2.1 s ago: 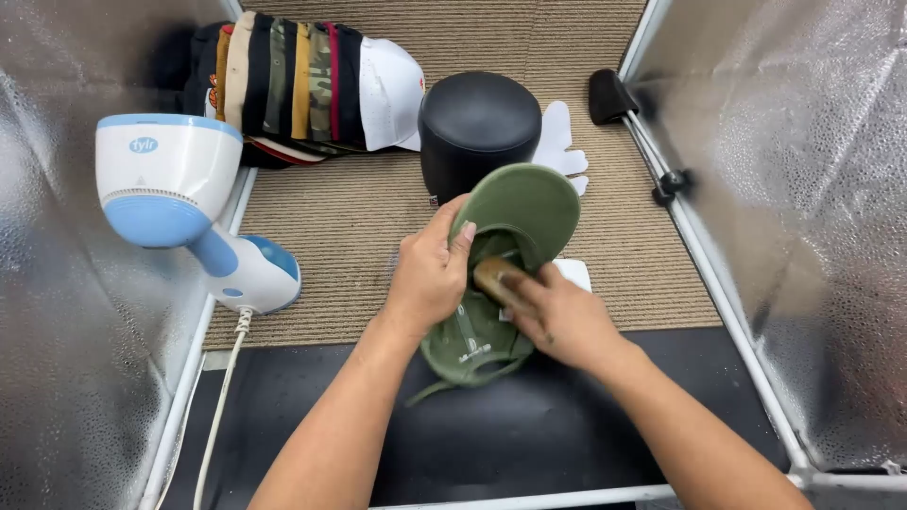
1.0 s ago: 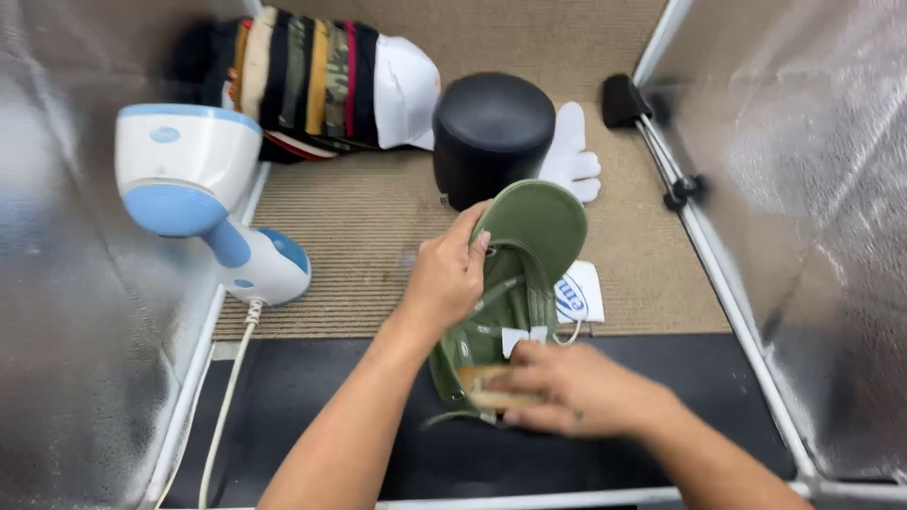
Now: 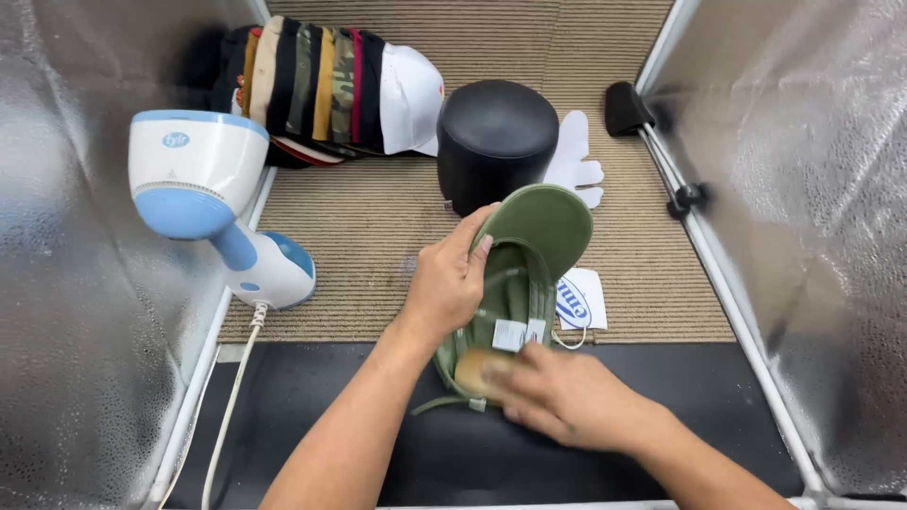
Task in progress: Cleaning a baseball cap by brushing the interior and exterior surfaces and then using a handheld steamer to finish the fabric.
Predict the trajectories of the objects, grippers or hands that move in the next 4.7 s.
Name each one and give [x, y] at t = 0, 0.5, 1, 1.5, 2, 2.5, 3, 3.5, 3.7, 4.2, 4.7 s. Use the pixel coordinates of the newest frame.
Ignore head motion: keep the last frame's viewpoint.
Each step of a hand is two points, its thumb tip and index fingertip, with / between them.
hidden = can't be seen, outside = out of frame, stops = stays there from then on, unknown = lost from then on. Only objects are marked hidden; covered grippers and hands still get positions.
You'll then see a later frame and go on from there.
olive green baseball cap: [513, 290] [504, 296] [512, 291] [513, 281] [518, 287] [512, 275] [518, 272] [511, 291] [509, 284] [495, 254] [487, 270]
wooden bristle brush: [490, 377] [539, 295] [506, 383] [501, 315] [512, 350] [541, 329] [519, 314] [493, 351] [491, 322] [498, 277] [492, 350]
left hand: [486, 240]/[497, 206] [480, 242]/[492, 213] [484, 240]/[497, 212] [486, 235]/[496, 206] [490, 240]/[497, 204] [484, 228]/[498, 186] [490, 228]/[502, 195] [481, 231]/[491, 203] [479, 235]/[488, 206] [460, 217]/[462, 191] [444, 217]/[442, 198]
right hand: [509, 411]/[489, 375] [546, 330]/[542, 294] [531, 406]/[512, 379] [500, 349]/[504, 330] [531, 373]/[506, 335] [554, 363]/[536, 324] [534, 356]/[531, 339] [524, 380]/[507, 359] [495, 357]/[491, 337] [508, 305]/[498, 275] [511, 364]/[498, 350]

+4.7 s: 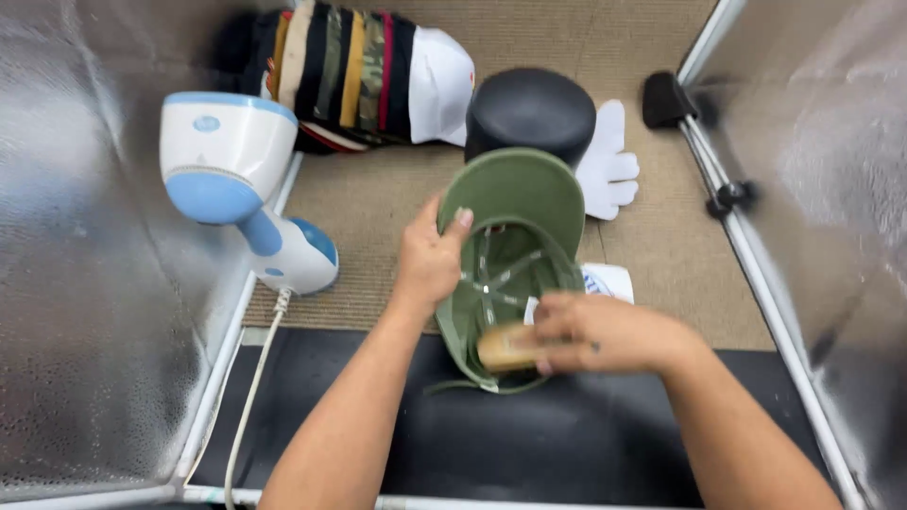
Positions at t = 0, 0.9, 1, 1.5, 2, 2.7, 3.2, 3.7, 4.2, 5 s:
olive green baseball cap: [510, 265] [508, 256] [509, 260] [476, 237] [446, 297] [466, 323] [464, 330] [468, 339] [486, 348] [523, 324]
wooden bristle brush: [513, 347] [507, 336] [537, 354] [591, 294] [571, 293] [504, 327] [520, 291] [591, 308] [507, 335] [567, 259]
left hand: [467, 209]/[466, 188] [466, 210]/[467, 185] [463, 213]/[466, 188] [407, 221]/[401, 207] [412, 355]/[411, 336] [447, 397]/[461, 387] [453, 406]/[466, 395] [453, 407]/[460, 389] [486, 422]/[488, 406] [474, 385]/[469, 370]
right hand: [532, 363]/[519, 347] [536, 368]/[518, 344] [563, 380]/[545, 364] [609, 321]/[596, 281] [584, 306]/[574, 270] [512, 353]/[504, 322] [530, 325]/[523, 287] [586, 341]/[587, 308] [522, 366]/[511, 334] [576, 275]/[571, 244]

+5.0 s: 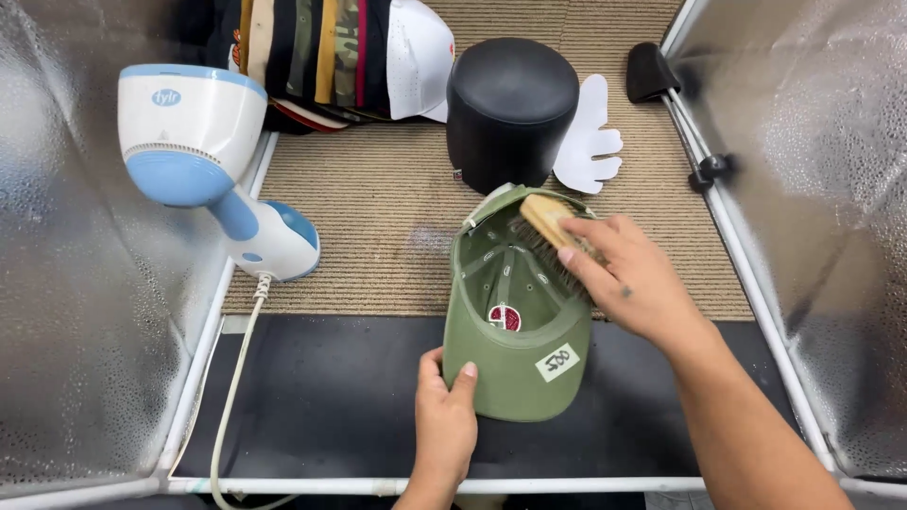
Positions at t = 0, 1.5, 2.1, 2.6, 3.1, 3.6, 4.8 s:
olive green baseball cap: [516, 305] [509, 310] [511, 311] [502, 320] [511, 321] [511, 337] [532, 235]
wooden bristle brush: [560, 238] [504, 251] [512, 242] [525, 258] [503, 322] [514, 273] [496, 289]
left hand: [467, 366]/[462, 352] [457, 372]/[443, 339] [463, 377]/[453, 345] [443, 378]/[425, 348] [441, 369]/[433, 348] [443, 375]/[437, 349] [494, 188]/[501, 175]
right hand: [569, 254]/[563, 224] [522, 287]/[513, 254] [529, 267]/[524, 241] [544, 281]/[534, 252] [531, 348]/[511, 319] [524, 300]/[525, 271] [505, 320]/[495, 293]

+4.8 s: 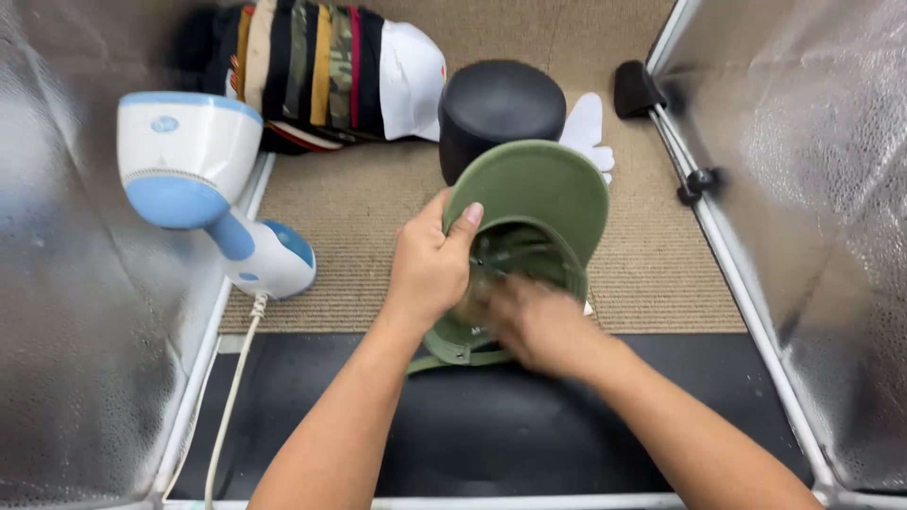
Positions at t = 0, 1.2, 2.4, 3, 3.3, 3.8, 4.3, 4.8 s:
olive green baseball cap: [516, 248] [500, 254] [494, 262] [498, 273] [460, 242] [532, 294] [544, 316] [539, 333]
wooden bristle brush: [485, 300] [458, 325] [478, 326] [509, 357] [687, 255] [477, 324] [464, 325] [504, 229]
left hand: [477, 203]/[484, 190] [458, 213]/[460, 197] [450, 205]/[458, 191] [455, 214]/[457, 197] [381, 229]/[372, 210] [477, 372]/[464, 357] [500, 394]/[485, 376] [505, 394]/[494, 377]
right hand: [494, 331]/[484, 304] [458, 357]/[455, 320] [496, 345]/[485, 325] [536, 389]/[517, 362] [726, 261]/[702, 218] [504, 365]/[478, 322] [491, 353]/[465, 332] [509, 273]/[508, 236]

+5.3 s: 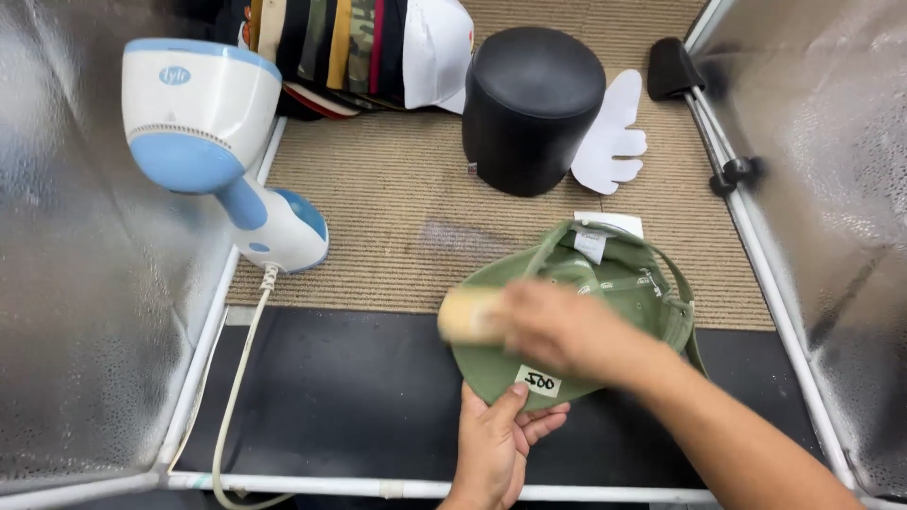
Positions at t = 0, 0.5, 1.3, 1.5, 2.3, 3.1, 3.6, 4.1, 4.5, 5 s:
olive green baseball cap: [574, 309] [560, 318] [572, 314] [566, 332] [506, 274] [503, 273] [507, 281] [503, 288] [515, 294] [523, 311]
wooden bristle brush: [479, 317] [520, 249] [479, 300] [564, 248] [607, 312] [533, 349] [595, 270] [545, 283] [600, 277] [523, 240]
left hand: [522, 383]/[507, 368] [523, 383]/[506, 364] [521, 386]/[502, 368] [523, 411]/[518, 410] [471, 338]/[463, 316] [477, 342]/[486, 320] [491, 365]/[491, 329] [483, 369]/[480, 338] [485, 374]/[479, 335] [463, 376]/[457, 340]
right hand: [512, 345]/[487, 317] [530, 291]/[528, 258] [504, 326]/[491, 302] [572, 289]/[570, 249] [616, 351]/[630, 306] [539, 395]/[537, 353] [590, 311]/[602, 275] [548, 319]/[557, 295] [591, 316]/[602, 280] [529, 278]/[529, 237]

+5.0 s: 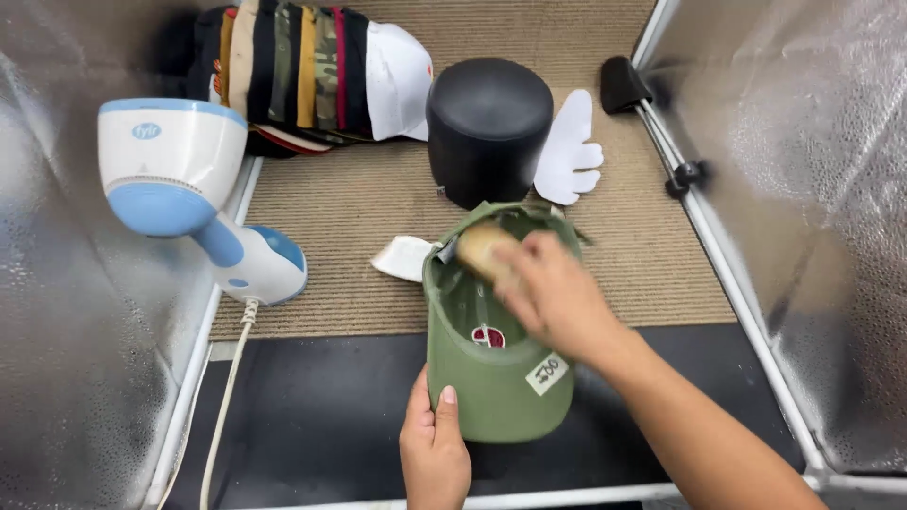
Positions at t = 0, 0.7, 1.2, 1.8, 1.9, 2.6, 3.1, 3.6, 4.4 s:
olive green baseball cap: [499, 323] [474, 345] [465, 310] [463, 293] [462, 295] [448, 308] [446, 277] [487, 292] [503, 266]
wooden bristle brush: [492, 255] [510, 271] [525, 286] [524, 259] [481, 326] [459, 351] [554, 306] [476, 295] [520, 260]
left hand: [445, 391]/[439, 356] [394, 360]/[385, 319] [467, 377]/[478, 373] [430, 352]/[442, 355] [413, 345]/[423, 345] [400, 369]/[392, 345] [374, 317]/[372, 304] [437, 228]/[446, 220] [494, 233]/[501, 209]
right hand: [501, 291]/[497, 252] [507, 291]/[512, 250] [520, 268]/[523, 257] [522, 293]/[528, 256] [485, 350]/[477, 314] [465, 383]/[457, 345] [556, 330]/[554, 292] [477, 327]/[467, 293] [515, 294]/[518, 274]

